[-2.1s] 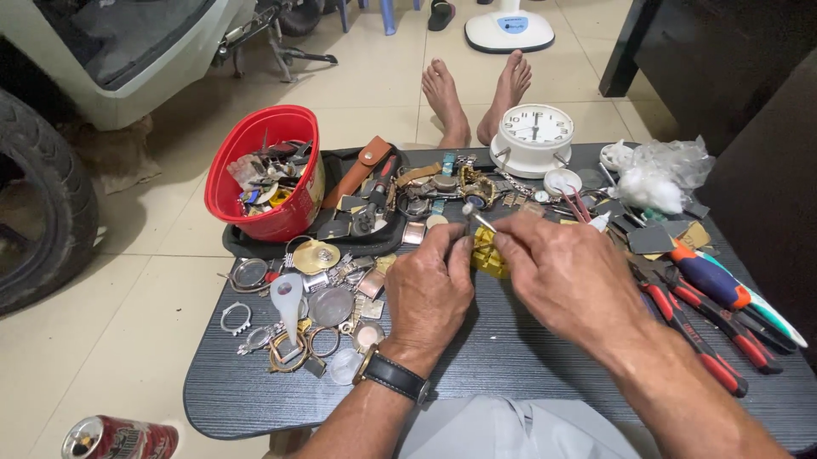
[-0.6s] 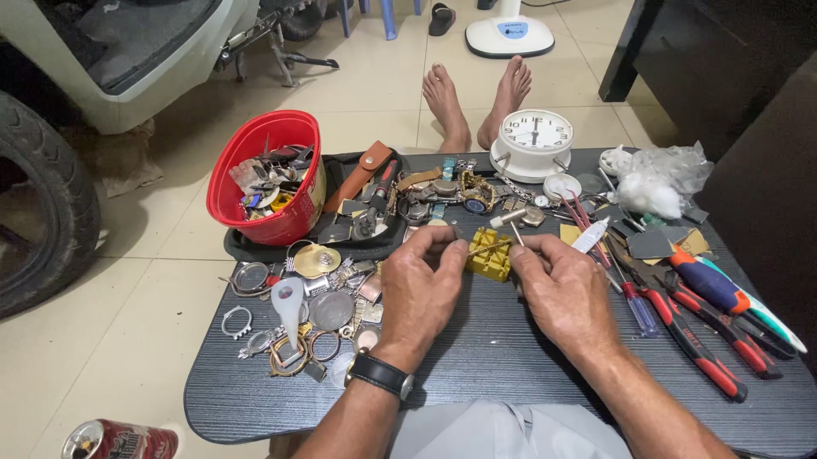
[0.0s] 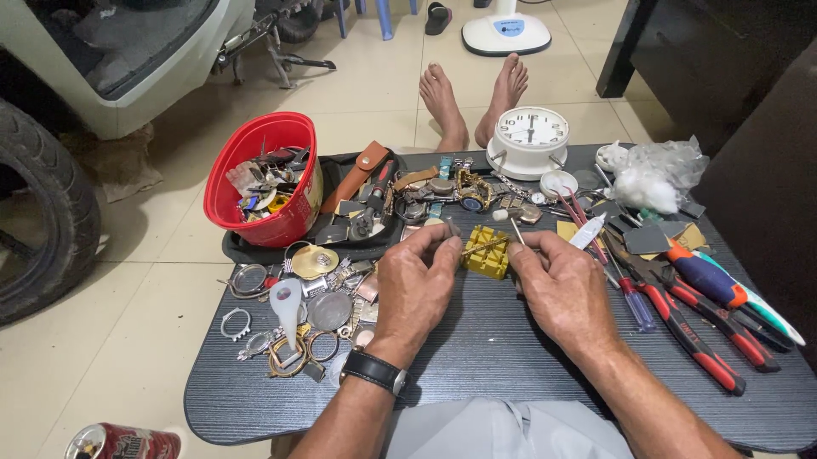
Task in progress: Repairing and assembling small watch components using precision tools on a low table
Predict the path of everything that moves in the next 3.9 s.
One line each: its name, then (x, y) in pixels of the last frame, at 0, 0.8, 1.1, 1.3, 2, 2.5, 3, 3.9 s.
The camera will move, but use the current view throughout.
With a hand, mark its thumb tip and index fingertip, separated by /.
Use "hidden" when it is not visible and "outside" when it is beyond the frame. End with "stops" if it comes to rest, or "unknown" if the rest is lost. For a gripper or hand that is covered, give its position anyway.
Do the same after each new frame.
small watchmaker's hammer: (517, 231) (518, 231) (515, 227) (500, 215) (510, 209) (547, 217) (528, 232) (518, 245)
gold metal-band wristwatch: (480, 247) (481, 247) (481, 245) (481, 246) (479, 246) (466, 253) (468, 253) (460, 258)
left hand: (452, 246)/(459, 238) (459, 245)/(463, 234) (454, 244)/(463, 236) (458, 247)/(466, 238) (462, 250)/(466, 236) (463, 279)/(449, 241) (456, 268)/(461, 249) (441, 255)/(445, 255)
right hand: (517, 254)/(507, 247) (516, 253)/(507, 246) (525, 249)/(511, 243) (519, 228)/(502, 222) (503, 229)/(504, 222) (538, 234)/(537, 230) (514, 252)/(520, 243) (493, 264)/(517, 233)

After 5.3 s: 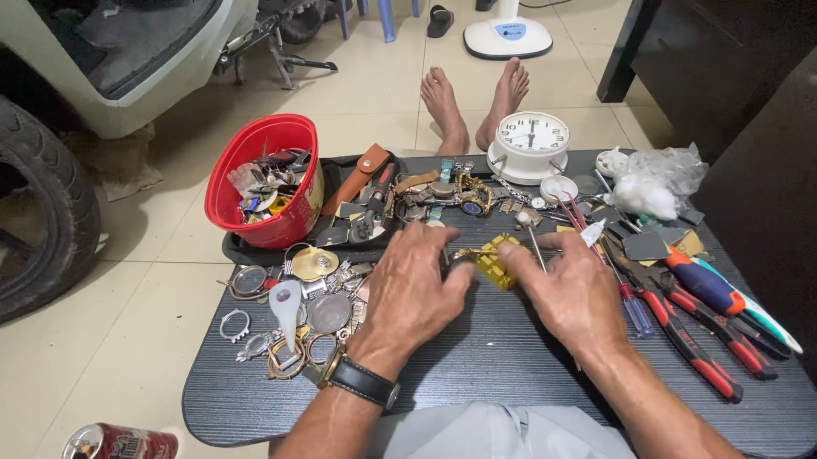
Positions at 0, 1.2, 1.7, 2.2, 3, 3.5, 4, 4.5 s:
small watchmaker's hammer: (536, 246) (527, 241) (527, 240) (526, 239) (526, 239) (528, 239) (535, 218) (498, 224)
gold metal-band wristwatch: (465, 254) (470, 254) (470, 254) (470, 254) (470, 254) (488, 255) stops
thin metal pin punch: hidden hidden (449, 215) (451, 222) (456, 226) (469, 227) (478, 227) (480, 231)
left hand: (458, 266)/(455, 235) (431, 219)/(449, 197) (459, 221)/(456, 210) (459, 224)/(457, 217) (464, 229)/(462, 220) (475, 239)/(476, 230) (477, 242)/(478, 232) (478, 248)/(477, 239)
right hand: (500, 251)/(538, 247) (512, 256)/(528, 260) (512, 253)/(529, 258) (512, 254)/(529, 259) (511, 255)/(528, 257) (510, 252)/(527, 255) (542, 229)/(533, 214) (525, 250)/(512, 239)

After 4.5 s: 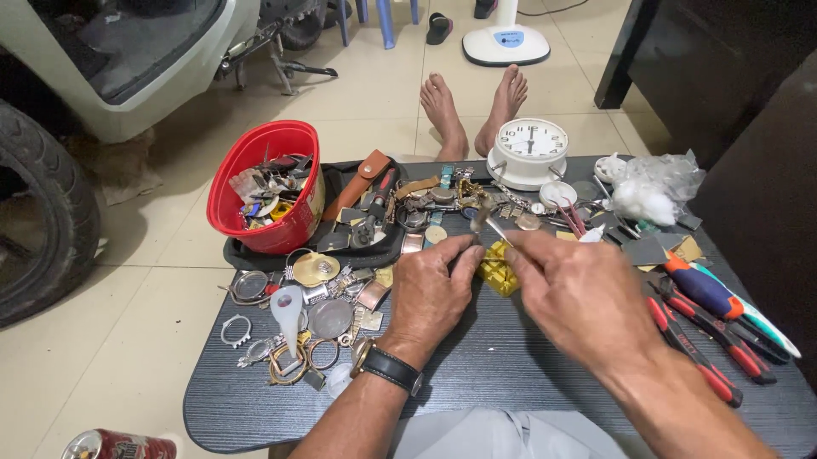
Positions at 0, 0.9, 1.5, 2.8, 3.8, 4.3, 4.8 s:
small watchmaker's hammer: (495, 229) (538, 238) (531, 246) (526, 227) stops
gold metal-band wristwatch: (492, 260) (477, 255) (472, 258) (471, 243) (466, 257) stops
thin metal pin punch: (477, 236) hidden hidden (460, 237) (461, 247) stops
left hand: (476, 253)/(475, 244) (455, 236)/(457, 221) (460, 269)/(462, 236) (450, 248)/(460, 229) (460, 270)/(469, 239) stops
right hand: (522, 255)/(509, 244) (514, 253)/(537, 239) (513, 265)/(524, 253) (509, 244)/(519, 250) (486, 250)/(525, 229) (477, 254)/(518, 238) (478, 257)/(512, 243)

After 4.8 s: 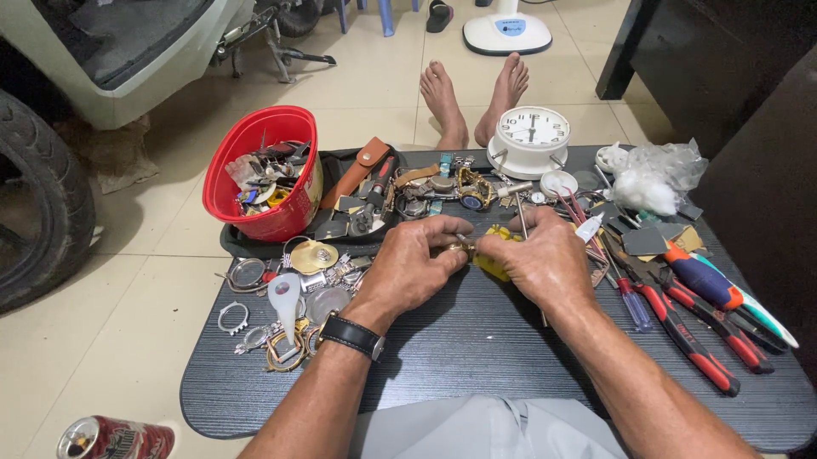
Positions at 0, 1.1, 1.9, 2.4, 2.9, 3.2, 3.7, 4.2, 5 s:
small watchmaker's hammer: (522, 219) (524, 226) (523, 227) (524, 227) (525, 228) (525, 227) (514, 206) (503, 220) (526, 198)
gold metal-band wristwatch: (466, 247) (476, 247) (475, 246) (475, 246) (476, 246) (479, 248) (491, 247) stops
thin metal pin punch: (462, 237) (458, 223) (455, 223) (453, 223) (456, 223) (462, 225) (471, 224) (483, 223) (486, 221)
left hand: (459, 261)/(469, 229) (461, 236)/(472, 228) (458, 231)/(469, 234) (457, 230)/(468, 231) (462, 230)/(473, 231) (465, 234)/(475, 233) (470, 229)/(478, 236) (483, 236)/(482, 244) (481, 239)/(481, 232)
right hand: (477, 248)/(512, 233) (494, 247)/(507, 238) (492, 248)/(508, 239) (493, 245)/(509, 236) (491, 247)/(508, 238) (496, 248)/(509, 237) (521, 228)/(509, 243) (526, 236)/(512, 238) (539, 220)/(528, 221)

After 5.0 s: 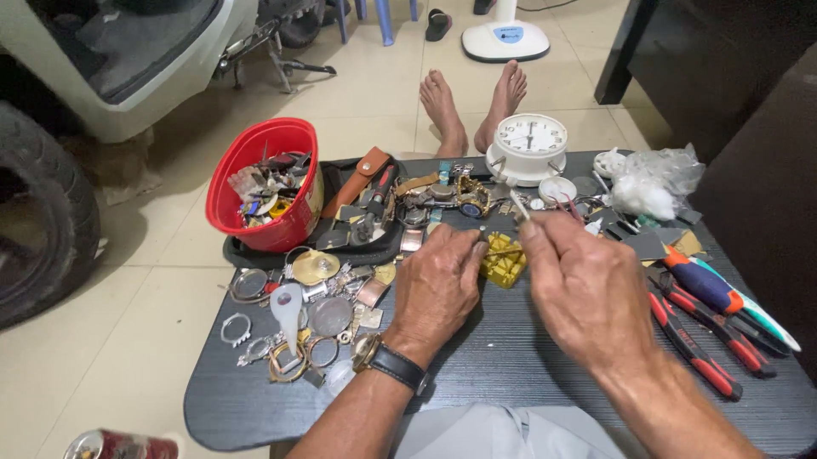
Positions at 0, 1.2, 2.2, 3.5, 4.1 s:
small watchmaker's hammer: (521, 208) (517, 205) (521, 195) (519, 243) (521, 243)
gold metal-band wristwatch: (494, 254) (492, 255) (493, 258) (479, 257) (477, 257)
thin metal pin punch: (483, 231) (477, 233) (481, 235) (452, 232) (451, 232)
left hand: (479, 248)/(478, 242) (475, 250)/(474, 244) (474, 253)/(476, 248) (458, 244)/(461, 237) (460, 240)/(465, 251)
right hand: (533, 229)/(524, 230) (530, 242)/(529, 211) (535, 232)/(536, 198) (506, 261)/(510, 244) (506, 261)/(511, 244)

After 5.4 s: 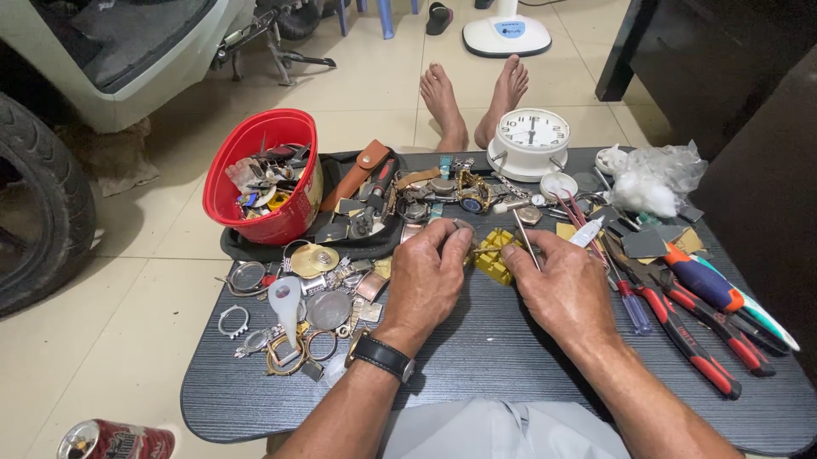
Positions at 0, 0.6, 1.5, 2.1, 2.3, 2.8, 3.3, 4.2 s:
small watchmaker's hammer: (526, 238) (526, 239) (515, 217) (532, 243) (529, 244) (533, 240) (533, 240) (518, 203)
thin metal pin punch: (456, 224) (476, 228) (485, 226) (477, 224) (477, 225) (471, 221) (477, 222) (481, 224)
left hand: (465, 231)/(471, 242) (472, 234)/(479, 235) (478, 241)/(482, 234) (476, 241)/(477, 234) (474, 241)/(479, 235) (472, 238)/(473, 233) (473, 240)/(478, 234) (476, 244)/(480, 235)
right hand: (510, 255)/(513, 238) (515, 254)/(517, 240) (537, 246)/(527, 248) (500, 264)/(529, 234) (497, 268)/(529, 241) (497, 272)/(525, 248) (503, 265)/(533, 242) (539, 227)/(532, 242)

